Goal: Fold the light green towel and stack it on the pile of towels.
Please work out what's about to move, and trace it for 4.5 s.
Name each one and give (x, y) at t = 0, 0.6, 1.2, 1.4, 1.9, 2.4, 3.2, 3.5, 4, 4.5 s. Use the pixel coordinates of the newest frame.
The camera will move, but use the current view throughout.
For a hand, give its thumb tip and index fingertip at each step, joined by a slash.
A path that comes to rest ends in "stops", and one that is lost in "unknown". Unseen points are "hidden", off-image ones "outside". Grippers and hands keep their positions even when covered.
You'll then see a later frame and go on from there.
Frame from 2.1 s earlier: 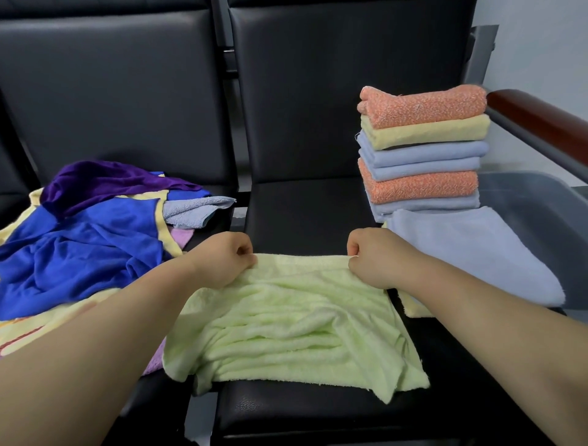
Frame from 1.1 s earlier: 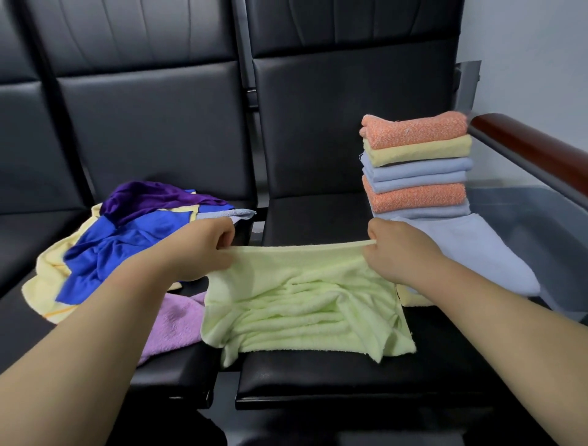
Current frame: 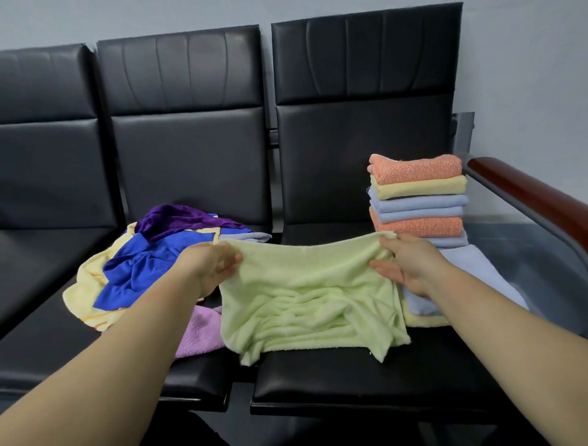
light green towel: (312, 296) (303, 225) (313, 317) (313, 316) (316, 300) (320, 305) (320, 308) (327, 304) (326, 296) (328, 289)
left hand: (232, 250)/(233, 247) (205, 222)/(210, 227) (219, 283)/(218, 291) (221, 275)/(221, 281) (231, 253)/(232, 257) (249, 266)/(241, 258) (313, 270)/(320, 266) (324, 274)/(338, 264) (324, 307)/(315, 291) (312, 329)/(313, 323)
right hand: (378, 238)/(378, 236) (397, 205)/(400, 226) (397, 282)/(398, 289) (396, 273)/(402, 279) (388, 251)/(394, 261) (371, 255)/(384, 247) (351, 306)/(353, 316) (351, 314)/(349, 323) (359, 316)/(356, 322) (347, 331)/(361, 336)

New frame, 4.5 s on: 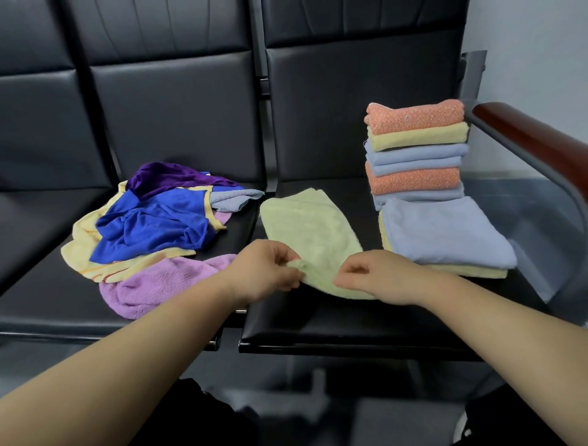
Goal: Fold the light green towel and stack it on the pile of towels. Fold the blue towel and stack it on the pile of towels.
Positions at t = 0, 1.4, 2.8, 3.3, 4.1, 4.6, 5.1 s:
light green towel: (314, 241) (307, 271) (443, 216) (438, 225) (474, 231) stops
royal blue towel: (154, 224) (154, 224) (154, 224) (154, 224) (154, 224) (154, 224) (166, 218)
left hand: (297, 278)/(299, 273) (253, 238)/(249, 247) (389, 193)/(400, 192) (384, 207)/(384, 205) (156, 288)/(167, 265) (167, 245)/(160, 237) (164, 234)/(150, 211)
right hand: (331, 280)/(346, 286) (323, 226)/(330, 234) (477, 191)/(489, 197) (466, 200)/(485, 189) (194, 284)/(206, 267) (200, 252)/(205, 250) (197, 217)/(199, 219)

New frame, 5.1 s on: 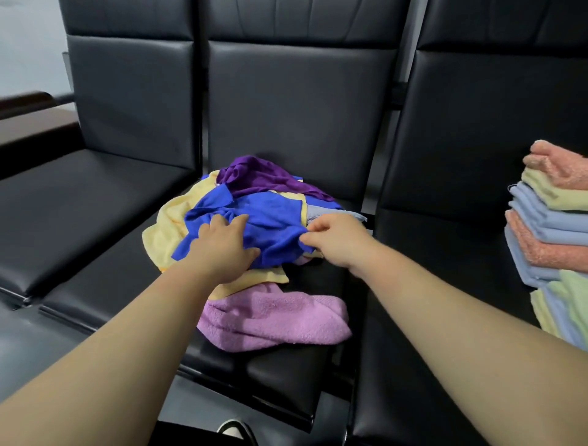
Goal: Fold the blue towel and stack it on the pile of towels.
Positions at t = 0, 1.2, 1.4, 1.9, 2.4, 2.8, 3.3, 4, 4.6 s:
royal blue towel: (257, 226) (437, 305) (436, 311) (433, 313) (431, 308) (420, 307) (424, 304) (420, 303) (421, 296)
left hand: (259, 250)/(246, 217) (457, 285)/(450, 269) (452, 302)/(451, 295) (440, 256)/(441, 272) (451, 261)/(425, 271) (402, 265)/(390, 282) (431, 294)/(391, 281) (394, 254)/(371, 275) (331, 254)/(334, 263)
right hand: (304, 241)/(305, 244) (570, 311)/(566, 297) outside (565, 330)/(575, 320) (564, 286)/(582, 306) (568, 289)/(558, 295) (580, 273)/(561, 279) (575, 276)/(566, 283) outside

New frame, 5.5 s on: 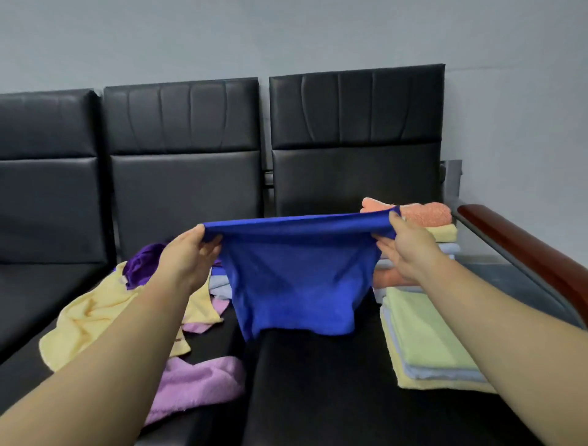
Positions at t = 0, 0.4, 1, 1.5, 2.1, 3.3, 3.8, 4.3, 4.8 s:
royal blue towel: (299, 271) (304, 292) (303, 365) (300, 362) (305, 359) (330, 357) (332, 354) (331, 347) (319, 347)
left hand: (202, 228)/(210, 226) (213, 285)/(214, 304) (203, 314)/(195, 337) (210, 308)/(208, 324) (226, 311)/(218, 324) (325, 331)/(333, 314) (313, 376)/(318, 365) (302, 380)/(299, 379) (270, 347)/(266, 354)
right hand: (388, 214)/(378, 215) (380, 284)/(393, 305) (379, 328)/(390, 340) (380, 319)/(376, 316) (373, 315)/(380, 317) (346, 379)/(343, 389) (354, 382)/(342, 386) (333, 371)/(361, 401) (354, 368)/(362, 368)

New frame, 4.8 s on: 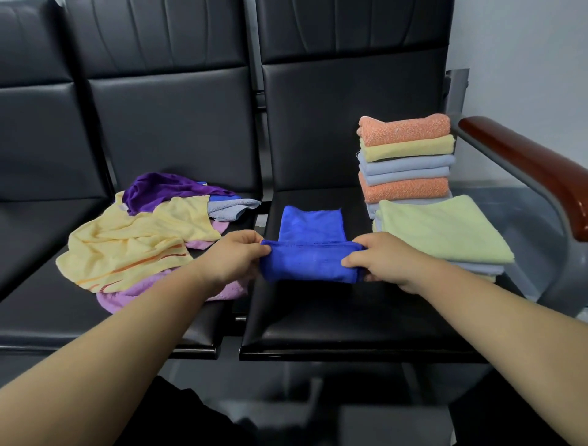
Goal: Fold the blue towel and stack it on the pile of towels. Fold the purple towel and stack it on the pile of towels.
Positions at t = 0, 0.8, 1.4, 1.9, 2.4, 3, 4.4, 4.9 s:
royal blue towel: (312, 248) (306, 252) (307, 257) (308, 225) (435, 207) (448, 219) hidden hidden
dark purple towel: (165, 189) (165, 189) (165, 189) (165, 189) (165, 189) (165, 189) (165, 189) (150, 193)
left hand: (267, 250)/(263, 254) (265, 230)/(266, 234) (273, 235)/(262, 247) (273, 212)/(271, 221) (378, 190)/(379, 197) (391, 206)/(375, 208) (165, 215)/(153, 205) (150, 223)/(134, 212)
right hand: (344, 264)/(352, 266) (339, 229)/(341, 229) (330, 239)/(345, 246) (333, 213)/(342, 218) (455, 187)/(461, 189) (456, 208)/(477, 199) (195, 202)/(198, 197) (155, 199)/(159, 201)

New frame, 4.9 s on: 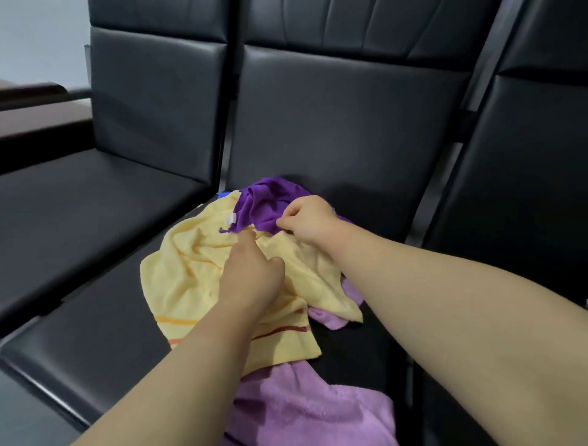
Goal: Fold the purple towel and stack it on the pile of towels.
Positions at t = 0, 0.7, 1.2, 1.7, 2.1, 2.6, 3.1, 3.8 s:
dark purple towel: (268, 204) (487, 410) outside outside (546, 437) (500, 335) (521, 358) (493, 435)
left hand: (271, 260)/(253, 233) (563, 433)/(552, 416) outside outside/(583, 441) (448, 375)/(438, 378) (415, 253)/(429, 257) (415, 338)/(412, 348) (392, 344)/(383, 357)
right hand: (280, 220)/(283, 225) outside outside outside outside outside outside outside

